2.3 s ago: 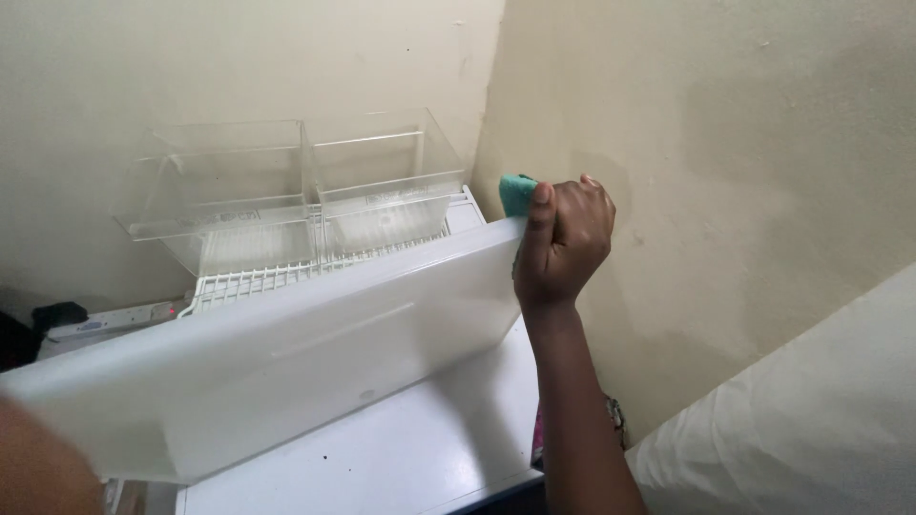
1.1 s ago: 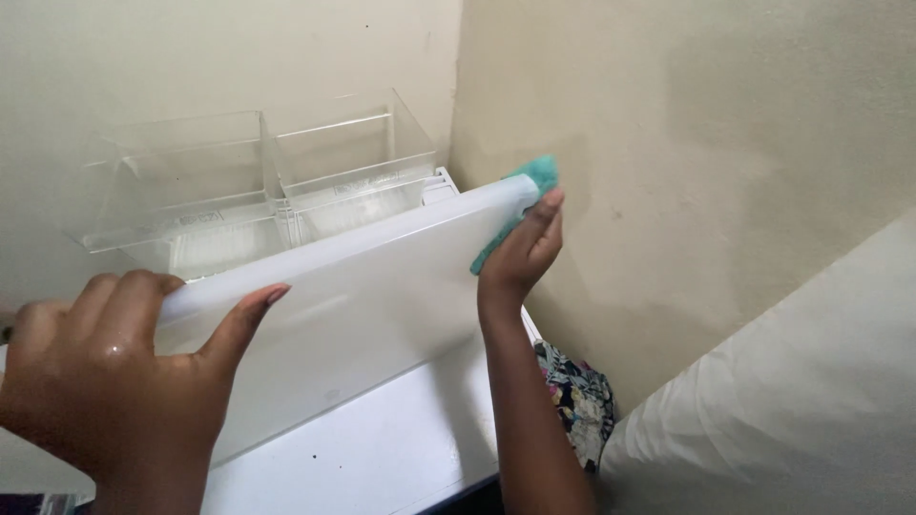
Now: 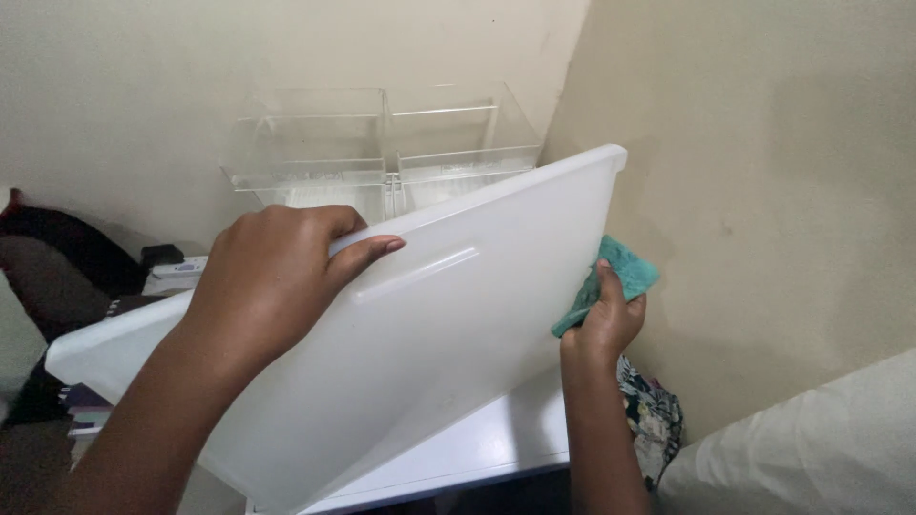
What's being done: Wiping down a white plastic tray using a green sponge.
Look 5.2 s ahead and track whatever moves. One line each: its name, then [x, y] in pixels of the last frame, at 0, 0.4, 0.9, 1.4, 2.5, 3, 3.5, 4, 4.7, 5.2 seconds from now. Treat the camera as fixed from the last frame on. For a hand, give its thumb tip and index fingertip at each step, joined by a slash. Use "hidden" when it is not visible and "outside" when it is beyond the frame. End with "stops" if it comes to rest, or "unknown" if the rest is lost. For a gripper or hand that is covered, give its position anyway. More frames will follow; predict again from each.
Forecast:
white plastic tray: [386, 336] [383, 324] [386, 314] [385, 311] [387, 311] [386, 317] [400, 320] [414, 312] [410, 322] [413, 313]
green sponge: [608, 280] [544, 248] [477, 257] [312, 390] [487, 357] [426, 293] [574, 223] [385, 308] [491, 272] [371, 375]
left hand: [398, 248]/[351, 251] [409, 242]/[356, 237] [415, 239]/[359, 231] [412, 247]/[366, 234] [414, 243]/[377, 235] [414, 237]/[381, 236] [417, 242]/[387, 243] [401, 241]/[379, 254] [417, 254]/[380, 247] [436, 254]/[387, 252]
right hand: [604, 263]/[616, 258] [529, 243]/[536, 242] [474, 279]/[472, 249] [320, 402]/[304, 383] [484, 358]/[488, 350] [422, 321]/[425, 292] [551, 248]/[583, 195] [387, 324]/[378, 295] [497, 294]/[491, 264] [395, 379]/[374, 364]

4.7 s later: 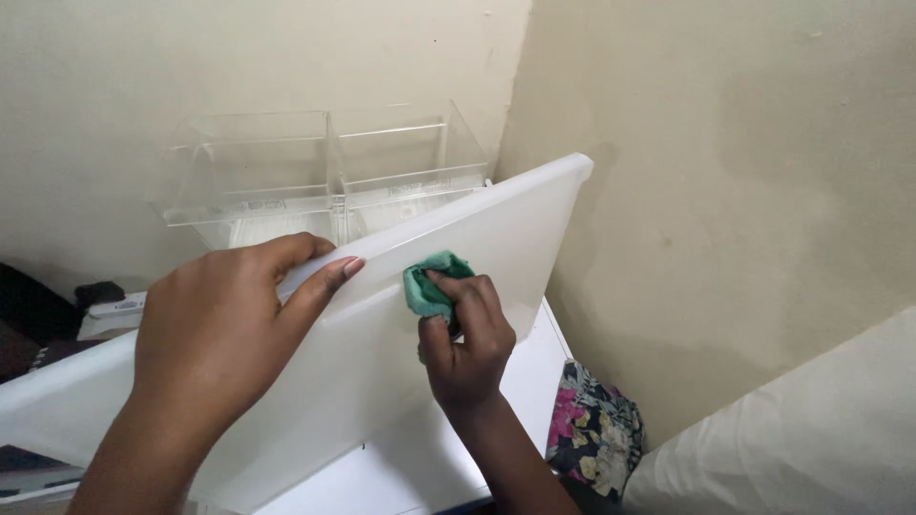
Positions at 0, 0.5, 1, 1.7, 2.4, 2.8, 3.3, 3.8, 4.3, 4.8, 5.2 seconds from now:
white plastic tray: [351, 343] [353, 334] [339, 334] [332, 251] [300, 283] [336, 265] [294, 284] [296, 278] [355, 264] [303, 281] [295, 275]
green sponge: [434, 285] [312, 402] [369, 414] [451, 347] [506, 253] outside [432, 10] [408, 48] outside [513, 81] [246, 170]
left hand: [352, 273]/[316, 267] [371, 272]/[323, 272] [525, 218]/[467, 216] [54, 227]/[129, 240] [64, 206]/[90, 185] [125, 244]/[110, 206] [79, 225]/[95, 208] [98, 237]/[104, 214] [113, 265]/[79, 216] [70, 249]/[85, 208] [17, 242]/[84, 211]
right hand: [442, 307]/[433, 277] [338, 403]/[316, 390] [387, 417]/[360, 391] [467, 339]/[449, 326] [540, 244]/[528, 222] outside [397, 10]/[415, 31] [345, 59]/[360, 55] outside [525, 132]/[523, 87] [271, 230]/[237, 149]

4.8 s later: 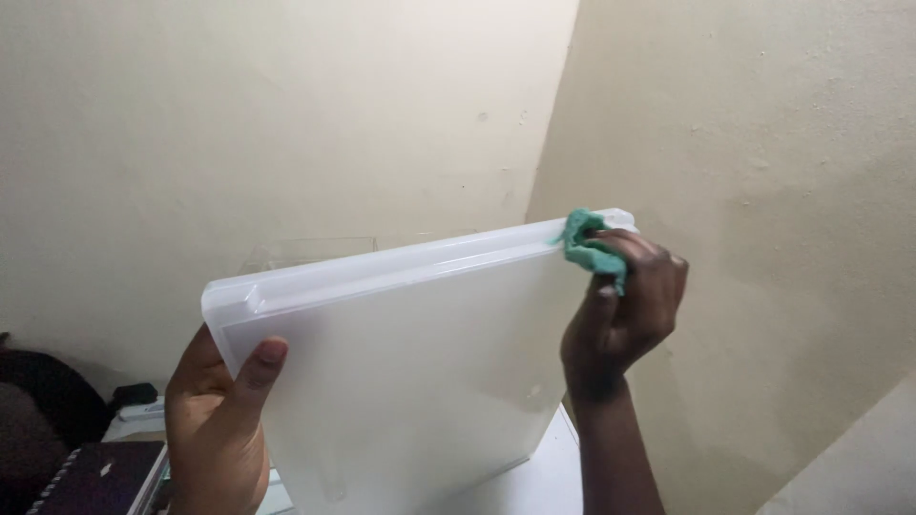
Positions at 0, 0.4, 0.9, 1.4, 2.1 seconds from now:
white plastic tray: [415, 372] [408, 367] [403, 371] [407, 365] [394, 374]
green sponge: [591, 246] [429, 292] [436, 309] [670, 271] [673, 267]
left hand: [276, 338]/[273, 310] [252, 331]/[268, 311] [244, 324]/[268, 313] [247, 340]/[252, 308] [233, 287]/[203, 296]
right hand: [606, 278]/[592, 247] [433, 330]/[432, 280] [416, 333]/[424, 304] [665, 256]/[685, 228] [667, 247]/[671, 228]

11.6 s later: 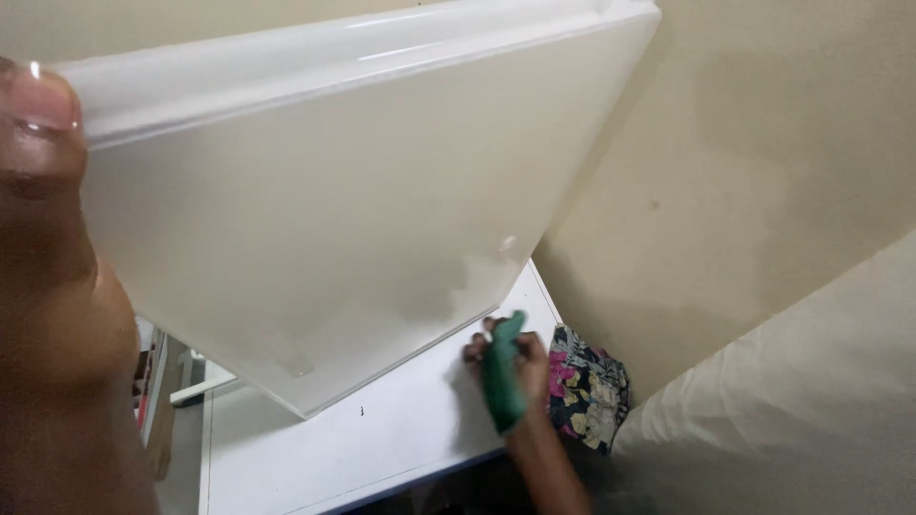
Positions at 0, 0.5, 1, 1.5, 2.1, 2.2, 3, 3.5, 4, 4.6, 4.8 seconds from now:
white plastic tray: [351, 200] [349, 288] [346, 274] [341, 259] [360, 264] [358, 285] [368, 287] [341, 282] [343, 290] [334, 289] [335, 288]
green sponge: [502, 372] [521, 360] [569, 325] [625, 283] [549, 351] [553, 358] [621, 262] [370, 193] [327, 226] [593, 165] [576, 151]
left hand: [121, 364]/[198, 324] [38, 367]/[110, 342] unknown
right hand: [514, 333]/[495, 326] [546, 308]/[517, 308] unknown

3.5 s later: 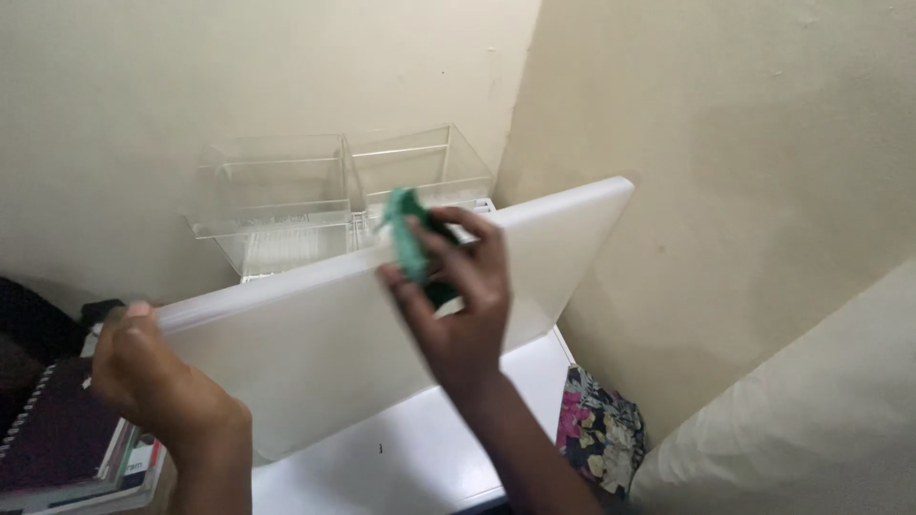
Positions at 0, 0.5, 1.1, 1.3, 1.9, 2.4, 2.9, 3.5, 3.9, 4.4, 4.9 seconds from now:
white plastic tray: [372, 322] [371, 329] [364, 329] [365, 327] [410, 307] [400, 304] [439, 312] [457, 313] [446, 307] [433, 304] [423, 312]
green sponge: [412, 243] [370, 270] [604, 222] [589, 210] [244, 309] [191, 326] [277, 394] [306, 379] [350, 377] [306, 323] [491, 274]
left hand: [145, 313]/[183, 325] [124, 325]/[149, 336] [118, 325]/[151, 326] [127, 320]/[160, 322] [59, 346]/[168, 334] outside/[168, 288] [167, 298]/[239, 304] [212, 291]/[231, 322] [207, 252]/[239, 287] [171, 272]/[206, 325] [186, 282]/[228, 319]
right hand: [392, 273]/[414, 223] [389, 280]/[388, 244] [631, 210]/[628, 187] [602, 223]/[596, 187] [243, 322]/[212, 288] [189, 363]/[149, 341] [262, 427]/[246, 420] [294, 417]/[285, 407] [364, 369]/[361, 357] [309, 348]/[300, 312] [475, 284]/[497, 268]

